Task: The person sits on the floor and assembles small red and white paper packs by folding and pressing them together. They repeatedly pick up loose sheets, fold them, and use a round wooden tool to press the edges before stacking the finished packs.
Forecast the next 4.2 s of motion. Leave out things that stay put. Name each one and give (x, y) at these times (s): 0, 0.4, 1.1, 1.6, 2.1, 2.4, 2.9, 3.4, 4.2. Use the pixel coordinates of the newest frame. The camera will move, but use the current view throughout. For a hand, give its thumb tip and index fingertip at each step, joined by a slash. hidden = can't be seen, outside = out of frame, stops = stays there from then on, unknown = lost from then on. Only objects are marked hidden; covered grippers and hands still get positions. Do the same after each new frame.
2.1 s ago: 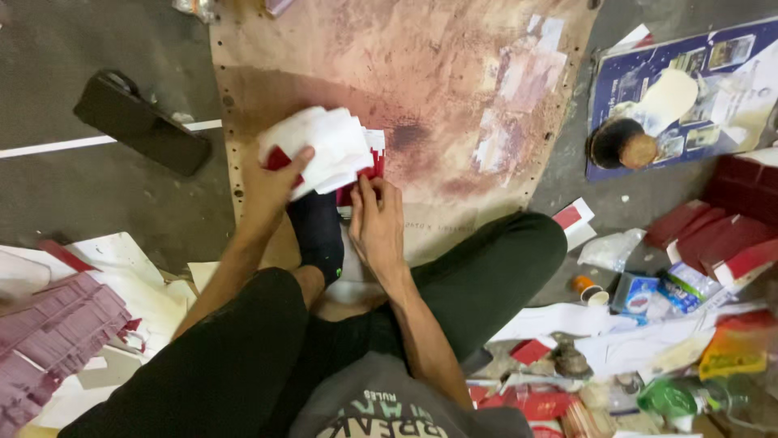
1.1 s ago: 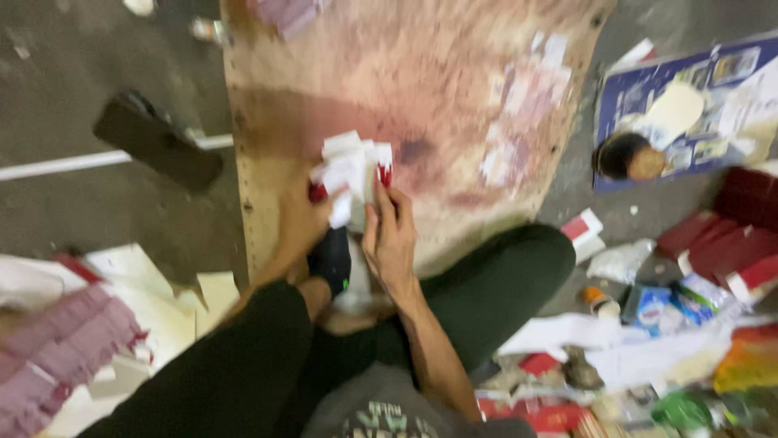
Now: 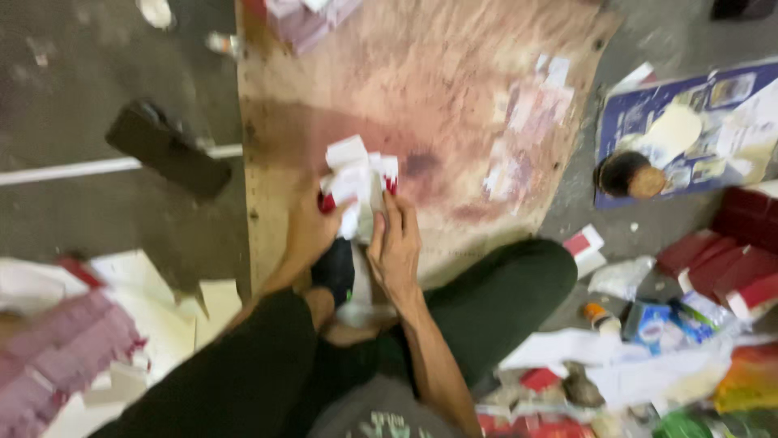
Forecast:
stack of red and white paper blanks: (357, 186) (337, 173) (358, 179) (345, 183) (329, 170) (341, 172) (357, 186) (353, 181) (359, 175)
left hand: (342, 187)/(324, 162) (336, 180)/(321, 162) (344, 189)/(326, 165) (325, 176)/(299, 176) (325, 176)/(308, 172) (327, 178)/(317, 171) (347, 196)/(330, 184) (335, 184)/(325, 173) (363, 196)/(351, 182)
right hand: (379, 218)/(381, 196) (372, 215)/(376, 198) (376, 217)/(379, 194) (369, 229)/(372, 204) (357, 227)/(375, 206) (368, 217)/(375, 197) (382, 213)/(381, 201) (377, 205)/(379, 194) (368, 215)/(377, 200)

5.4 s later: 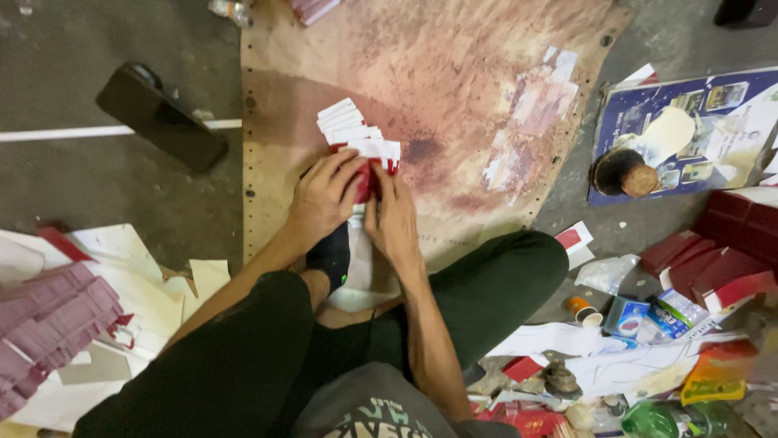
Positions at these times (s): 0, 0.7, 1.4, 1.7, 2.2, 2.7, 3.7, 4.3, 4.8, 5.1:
stack of red and white paper blanks: (363, 156) (376, 176) (392, 171) (385, 165) (372, 178) (381, 162) (381, 172) (358, 151) (362, 159) (365, 163)
left hand: (357, 185)/(360, 160) (359, 210)/(367, 127) (333, 145)/(326, 109) (362, 170)/(369, 165) (374, 181)/(378, 157) (387, 198)/(386, 126) (372, 170)/(368, 145) (373, 181)/(341, 105) (360, 159)/(351, 121) (360, 159)/(354, 134)
right hand: (372, 193)/(378, 161) (380, 190)/(412, 170) (387, 193)/(423, 146) (383, 177)/(412, 146) (418, 153)/(415, 134) (437, 195)/(413, 135) (402, 162)/(409, 139) (423, 149)/(401, 113) (344, 207)/(408, 153) (359, 177)/(427, 136)

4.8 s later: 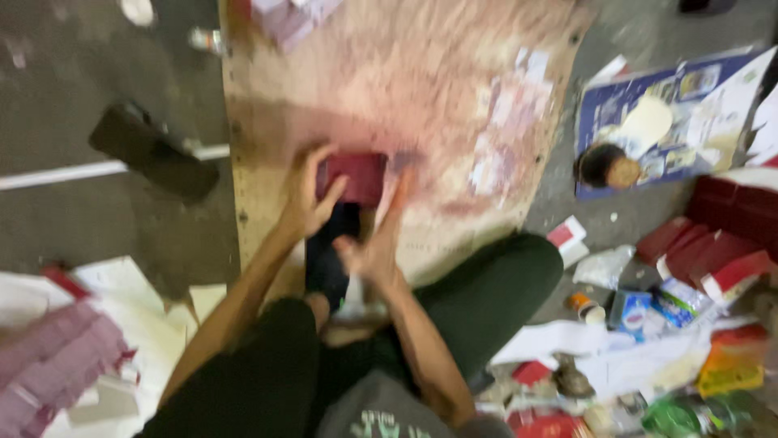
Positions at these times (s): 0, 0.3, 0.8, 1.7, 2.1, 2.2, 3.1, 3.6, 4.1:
stack of red and white paper blanks: (353, 178) (355, 181) (348, 191) (355, 193) (372, 182) (381, 175) (396, 179) (382, 174) (375, 165)
left hand: (351, 178)/(338, 142) (350, 178)/(342, 154) (348, 171)/(352, 163) (350, 190)/(347, 173) (371, 188)/(366, 159) (375, 179)/(368, 157) (383, 187)/(382, 170) (370, 172)/(371, 146) (384, 159)/(392, 153)
right hand: (337, 226)/(396, 168) (351, 195)/(413, 150) (356, 197)/(375, 158) (365, 201)/(376, 164) (384, 184)/(403, 155) (395, 167)/(418, 135) (448, 185)/(418, 206) (393, 176)/(403, 158) (403, 157)/(416, 123)

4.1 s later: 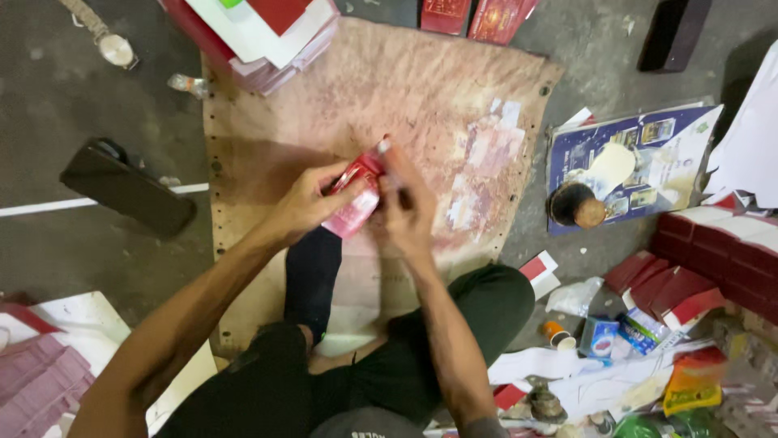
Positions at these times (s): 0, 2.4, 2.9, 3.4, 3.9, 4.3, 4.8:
stack of red and white paper blanks: (356, 195) hidden outside outside hidden hidden hidden
stack of red gold-printed paper blanks: (501, 18) (501, 18) (512, 1) (436, 107) (371, 197) (356, 199) (360, 218)
left hand: (365, 187)/(374, 180) (323, 83)/(306, 65) (335, 145)/(341, 133) (381, 198)/(392, 186) (351, 209)/(368, 177) (346, 215)/(348, 180) (362, 203)/(371, 188)

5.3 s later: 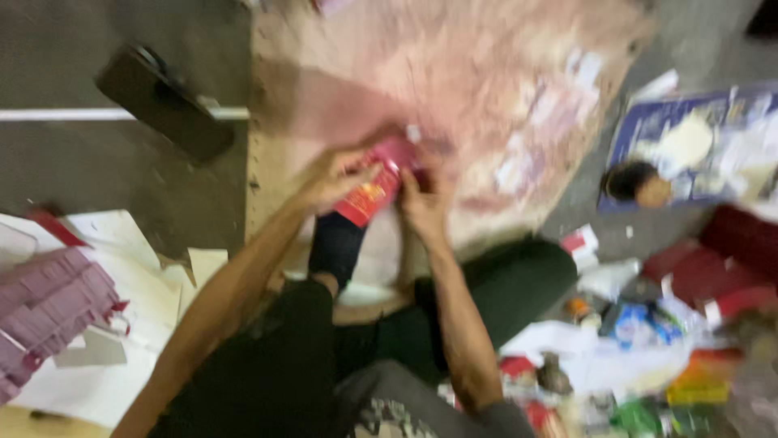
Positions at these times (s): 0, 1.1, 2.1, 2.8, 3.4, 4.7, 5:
stack of red gold-printed paper blanks: (376, 181) (384, 156) (374, 159) (381, 165) (382, 168) (374, 180) (418, 123)
left hand: (394, 169)/(403, 156) (381, 183)/(372, 116) (371, 185)/(372, 137) (360, 151)/(365, 138) (369, 157)/(372, 143) (385, 163)/(394, 140) (374, 144)/(391, 113)
right hand: (401, 181)/(414, 145) (411, 180)/(434, 113) (390, 172)/(429, 129) (383, 180)/(437, 145) (378, 169)/(432, 129) (395, 159)/(405, 129) (443, 134)/(480, 111)

